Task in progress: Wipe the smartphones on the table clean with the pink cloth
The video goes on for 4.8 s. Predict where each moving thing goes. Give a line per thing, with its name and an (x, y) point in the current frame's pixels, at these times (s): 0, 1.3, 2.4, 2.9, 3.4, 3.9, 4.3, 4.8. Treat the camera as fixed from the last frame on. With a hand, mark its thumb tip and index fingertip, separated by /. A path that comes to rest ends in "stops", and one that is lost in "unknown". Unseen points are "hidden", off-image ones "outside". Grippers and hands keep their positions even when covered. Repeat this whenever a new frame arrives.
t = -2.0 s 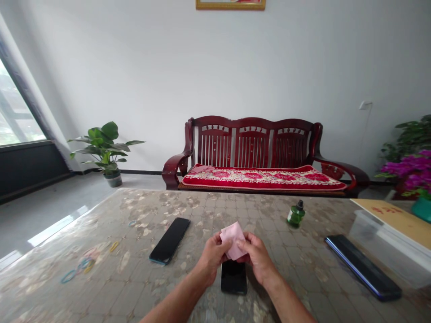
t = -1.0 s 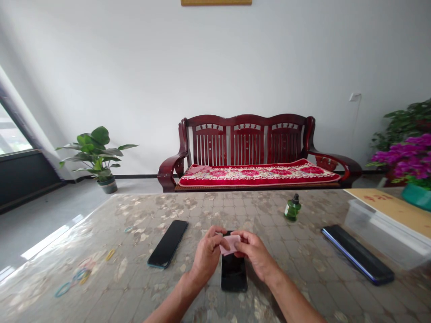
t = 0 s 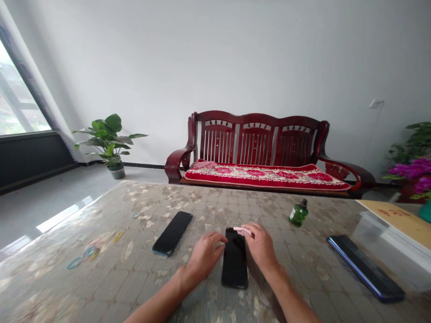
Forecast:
pink cloth: (242, 231) (232, 229) (236, 230) (237, 228) (237, 231) (236, 233) (235, 240) (229, 239)
left hand: (222, 247)/(227, 246) (231, 296)/(237, 269) (233, 296)/(236, 272) (232, 295)/(234, 273) (231, 295)/(235, 273) (233, 293)/(234, 275) (234, 291)/(230, 287) (234, 291)/(231, 286)
right hand: (243, 232)/(239, 231) (239, 241)/(227, 231) (243, 241)/(232, 231) (245, 240)/(232, 229) (246, 242)/(234, 232) (244, 245)/(232, 234) (241, 251)/(230, 240) (237, 248)/(224, 237)

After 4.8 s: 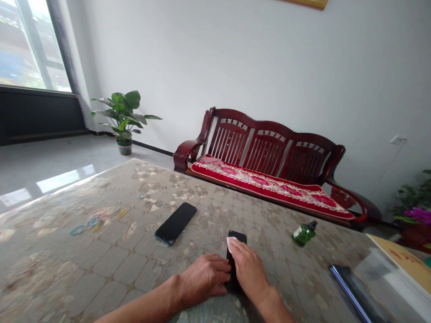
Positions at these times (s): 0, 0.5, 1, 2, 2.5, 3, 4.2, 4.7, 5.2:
pink cloth: (231, 242) (237, 250) (242, 251) (242, 254) (240, 244) (244, 245) (239, 251) (250, 244) (248, 236)
smartphone with rose-gold back: (234, 263) (236, 263) (237, 262) (238, 260) (234, 250) (235, 245) stops
left hand: (231, 297)/(228, 291) (230, 295)/(227, 292) (229, 293)/(229, 290) (224, 272)/(230, 271) (222, 243)/(245, 238) (219, 252)/(229, 229) (217, 259)/(222, 241) stops
right hand: (238, 253)/(226, 239) (245, 261)/(231, 246) (250, 264)/(236, 247) (252, 272)/(236, 254) (248, 258)/(235, 243) (253, 262)/(239, 245) (248, 271)/(234, 250) (255, 259)/(243, 241) (253, 247)/(242, 234)

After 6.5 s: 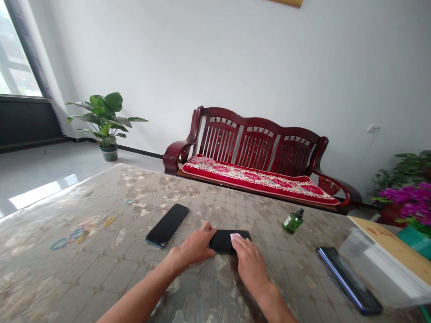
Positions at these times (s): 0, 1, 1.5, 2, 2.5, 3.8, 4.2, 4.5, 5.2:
pink cloth: (235, 238) (243, 242) (237, 238) (238, 234) (241, 232) (228, 241) (247, 238) (246, 231) (242, 222)
smartphone with rose-gold back: (226, 241) (226, 243) (226, 243) (225, 243) (225, 243) (230, 241) (228, 241) (227, 234) (226, 231)
left hand: (210, 253)/(217, 237) (209, 254)/(216, 238) (209, 253)/(216, 237) (209, 254)/(216, 239) (209, 254)/(216, 238) (211, 254)/(215, 237) (214, 252)/(215, 239) (215, 241)/(214, 241) (214, 233)/(212, 237)
right hand: (245, 251)/(232, 236) (253, 257)/(238, 241) (243, 253)/(231, 237) (243, 247)/(231, 234) (245, 244)/(235, 232) (237, 256)/(223, 240) (255, 248)/(243, 237) (253, 243)/(241, 231) (249, 237)/(237, 220)

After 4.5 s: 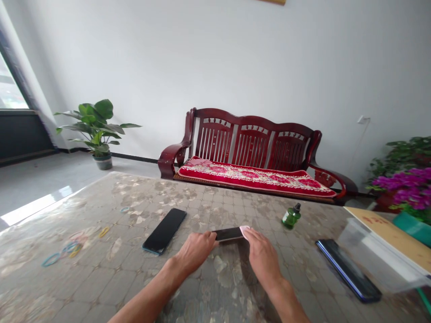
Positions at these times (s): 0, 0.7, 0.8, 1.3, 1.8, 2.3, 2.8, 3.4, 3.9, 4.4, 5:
pink cloth: (244, 230) (240, 221) (227, 224) (227, 221) (243, 218) (247, 220) (239, 215) (224, 213) (225, 212) (225, 212) (234, 214)
smartphone with rose-gold back: (226, 235) (225, 232) (223, 231) (222, 231) (224, 232) (226, 232) (226, 229) (219, 228) (219, 229) (219, 230) (223, 235)
left hand: (214, 243)/(213, 243) (213, 235)/(210, 239) (212, 235)/(210, 240) (212, 233)/(211, 239) (212, 235)/(212, 239) (212, 237)/(214, 237) (212, 236)/(208, 240) (215, 227)/(217, 229) (214, 227)/(216, 228) (214, 227)/(216, 229) (216, 231)/(219, 228)
right hand: (252, 241)/(240, 230) (247, 236)/(235, 220) (239, 240)/(225, 222) (238, 236)/(225, 219) (255, 228)/(242, 216) (250, 224)/(245, 216) (246, 220)/(239, 215) (239, 224)/(224, 211) (239, 226)/(225, 211) (238, 225)/(225, 210) (238, 217)/(232, 212)

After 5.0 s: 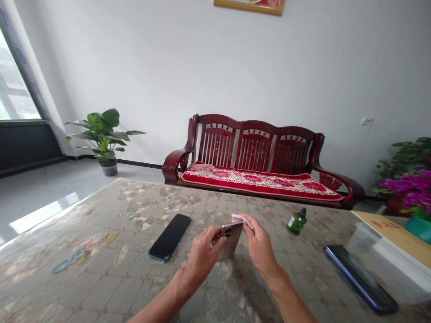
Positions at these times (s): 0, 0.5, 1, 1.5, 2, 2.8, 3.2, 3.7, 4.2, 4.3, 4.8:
pink cloth: (240, 219) (228, 220) (229, 232) (229, 239) (229, 237) (235, 232) (223, 233) (228, 231) (247, 229) (246, 229) (228, 223)
smartphone with rose-gold back: (229, 240) (224, 243) (218, 239) (215, 239) (216, 239) (223, 241) (218, 241) (222, 242) (227, 241) (227, 241) (225, 238)
left hand: (222, 237)/(225, 234) (220, 228)/(222, 227) (209, 224)/(211, 226) (207, 223)/(207, 225) (207, 222)/(210, 224) (210, 237)/(213, 239) (215, 238)/(215, 241) (215, 238)/(215, 242) (215, 239)/(215, 242) (216, 239)/(215, 243) (222, 237)/(220, 242)
right hand: (244, 222)/(237, 217) (236, 224)/(228, 218) (231, 234)/(223, 228) (232, 242)/(224, 233) (230, 243)/(224, 233) (240, 235)/(235, 238) (235, 241)/(223, 230) (239, 244)/(228, 229) (252, 234)/(246, 226) (252, 233)/(246, 227) (239, 231)/(228, 220)

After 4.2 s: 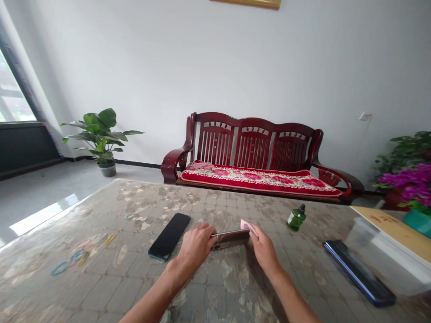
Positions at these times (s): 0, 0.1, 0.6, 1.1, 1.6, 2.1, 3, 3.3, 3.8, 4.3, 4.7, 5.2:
pink cloth: (246, 226) (245, 226) (227, 221) (236, 218) (244, 226) (232, 238) (232, 239) (235, 240) (235, 239) (235, 233) (235, 233) (235, 237)
smartphone with rose-gold back: (226, 239) (226, 239) (224, 236) (227, 234) (223, 252) (220, 260) (226, 263) (232, 264) (233, 256) stops
left hand: (214, 237)/(214, 240) (215, 238)/(214, 241) (221, 235)/(219, 240) (221, 234)/(219, 242) (219, 236)/(215, 246) (219, 240)/(214, 249) (225, 304)/(230, 245) (231, 308)/(234, 256) (229, 292)/(237, 249) (226, 283)/(235, 262) stops
right hand: (251, 231)/(245, 223) (251, 230)/(245, 225) (237, 229)/(226, 218) (247, 230)/(236, 217) (248, 232)/(242, 222) (236, 243)/(229, 237) (238, 248)/(227, 239) (241, 249)/(230, 239) (241, 246)/(230, 244) (241, 238)/(231, 235) (241, 238)/(231, 236) (240, 242)/(229, 239)

